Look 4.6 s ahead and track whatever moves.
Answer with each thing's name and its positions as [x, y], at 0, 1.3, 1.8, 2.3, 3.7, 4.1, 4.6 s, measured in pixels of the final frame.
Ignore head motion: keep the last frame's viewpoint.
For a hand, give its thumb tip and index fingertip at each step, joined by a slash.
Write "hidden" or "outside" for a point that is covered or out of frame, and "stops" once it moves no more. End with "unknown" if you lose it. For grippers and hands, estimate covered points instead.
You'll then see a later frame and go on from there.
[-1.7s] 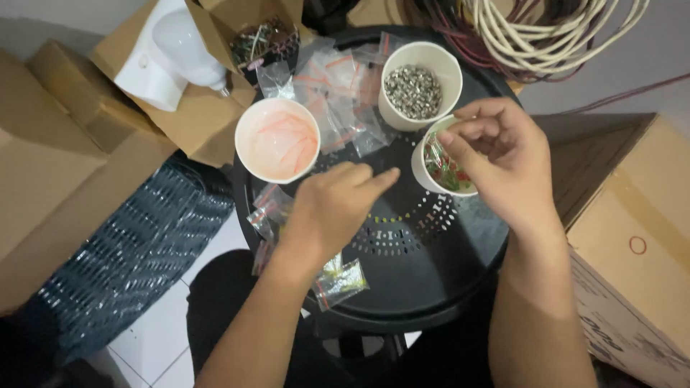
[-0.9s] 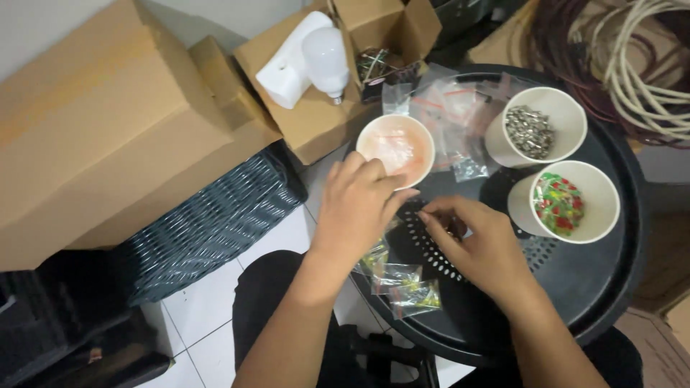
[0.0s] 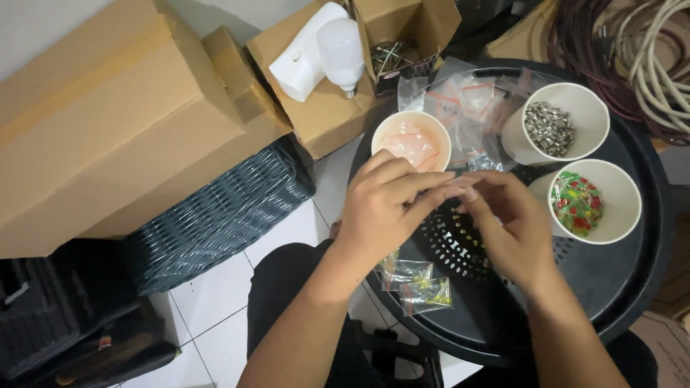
small clear zip bag with red seal: [457, 185] [510, 192] [510, 192] [505, 193] [515, 202] [510, 203] [501, 207]
left hand: [456, 186]/[451, 177] [522, 209]/[508, 172] [522, 211]/[509, 173] [499, 176]/[493, 169] [521, 195]/[516, 187] [526, 224]/[523, 177] [531, 235]/[525, 180]
right hand: [466, 191]/[467, 179] [530, 197]/[528, 187] [555, 206]/[522, 179] [527, 204]/[525, 194] [527, 194]/[521, 192] [519, 208]/[519, 192] [515, 208]/[517, 193]

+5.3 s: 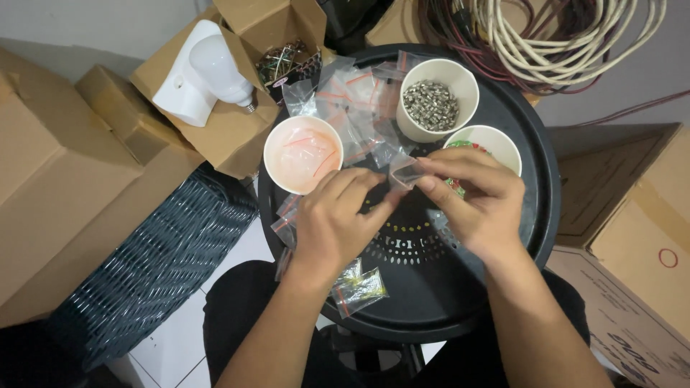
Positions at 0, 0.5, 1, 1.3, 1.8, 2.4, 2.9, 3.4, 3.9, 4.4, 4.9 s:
small clear zip bag with red seal: [403, 172] [408, 168] [411, 167] [392, 187] [372, 191] [369, 195] [375, 192] [376, 191] [364, 185] [367, 187] [370, 189]
yellow LED: hidden hidden hidden hidden hidden hidden [404, 179] [384, 182] hidden hidden hidden
left hand: [400, 188]/[383, 179] [403, 181]/[391, 178] [420, 199]/[382, 164] [414, 216]/[393, 154] [394, 206]/[378, 170] [389, 210]/[371, 169] [395, 209]/[378, 168] [397, 208]/[381, 168] [384, 198]/[364, 164] [385, 200]/[367, 165] [389, 202]/[371, 166]
right hand: [420, 177]/[422, 158] [423, 176]/[430, 158] [430, 172]/[435, 156] [405, 191]/[407, 171] [407, 171]/[394, 159] [378, 221]/[381, 206] [412, 174]/[415, 165] [392, 186]/[388, 178] [386, 205]/[379, 196] [377, 210]/[382, 216] [369, 211]/[377, 213]

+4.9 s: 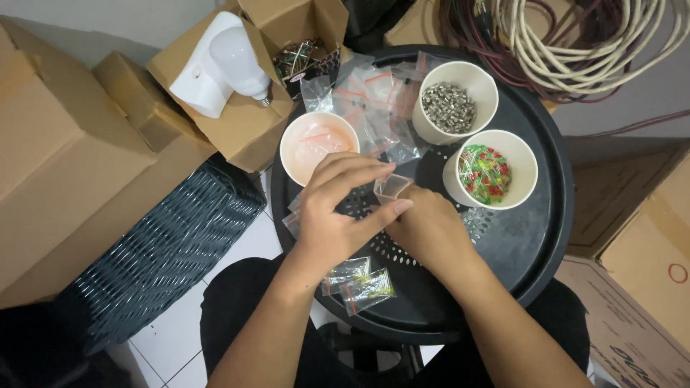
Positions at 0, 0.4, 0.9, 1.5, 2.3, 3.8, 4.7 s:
right hand: [383, 210]/[391, 212] [400, 180]/[398, 172] [412, 179]/[418, 168] [412, 179]/[415, 169] [393, 215]/[405, 227] [421, 166]/[423, 163] [392, 205]/[399, 207]

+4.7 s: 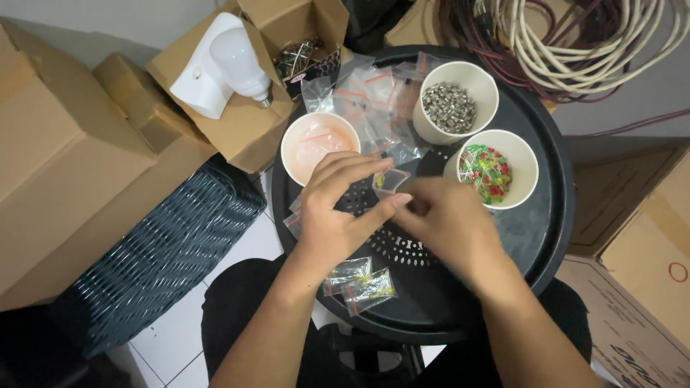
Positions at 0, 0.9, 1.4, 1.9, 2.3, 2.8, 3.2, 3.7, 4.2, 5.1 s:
small clear zip bag with red seal: [389, 182] [400, 190] [394, 186] [392, 187] [390, 189] [405, 191] [400, 192] [398, 190] [401, 195] [405, 194]
yellow LED: hidden hidden hidden hidden hidden [438, 180] [410, 183] hidden hidden hidden
left hand: [408, 194]/[392, 160] [417, 205]/[404, 170] [411, 201]/[397, 166] [406, 201]/[397, 165] [392, 190]/[401, 161] [418, 213]/[409, 173] [415, 211]/[406, 173] [412, 209]/[403, 171] [417, 216]/[404, 176] [423, 213]/[412, 173]
right hand: [395, 204]/[402, 206] [420, 186]/[421, 183] [426, 178]/[425, 185] [406, 225]/[407, 229] [416, 175]/[419, 168] [450, 179]/[455, 173] [422, 187]/[418, 180] [408, 234]/[425, 234] [414, 218]/[429, 227] [426, 185]/[422, 182]

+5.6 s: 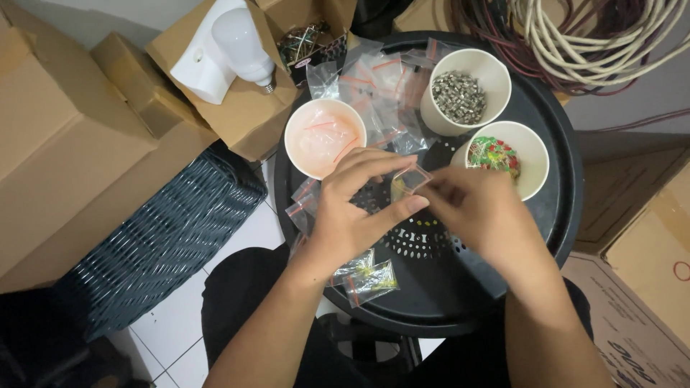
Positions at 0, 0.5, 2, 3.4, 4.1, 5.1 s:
small clear zip bag with red seal: [409, 182] [414, 186] [424, 190] [437, 198] [430, 190] [429, 193]
left hand: [424, 198]/[416, 166] [429, 205]/[421, 167] [444, 203]/[429, 158] [455, 218]/[444, 174] [451, 208]/[433, 165] [447, 213]/[438, 171]
right hand: [419, 194]/[416, 196] [422, 210]/[438, 226] [452, 193]/[447, 181] [463, 199]/[466, 182] [448, 223]/[444, 210] [485, 187]/[490, 184]

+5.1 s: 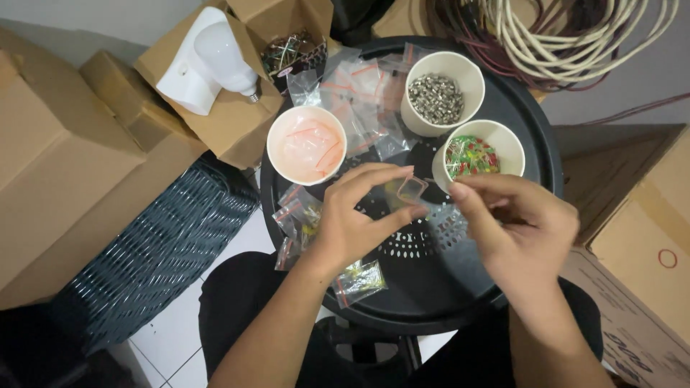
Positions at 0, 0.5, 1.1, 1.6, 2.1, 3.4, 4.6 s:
small clear zip bag with red seal: [406, 192] [408, 197] [404, 189] [406, 191] [411, 191] [411, 198] [358, 294]
yellow LED: [447, 184] [422, 186] hidden hidden hidden hidden hidden
left hand: [424, 210]/[414, 171] [425, 213]/[417, 176] [424, 201]/[410, 166] [424, 203]/[411, 168] [424, 211]/[416, 171] [407, 188]/[410, 187] [352, 210]/[372, 206]
right hand: [457, 184]/[462, 181] [431, 189]/[433, 186] [434, 215]/[429, 211] [434, 217]/[432, 214] [453, 189]/[450, 179] [427, 188]/[425, 187] [384, 288]/[375, 281]

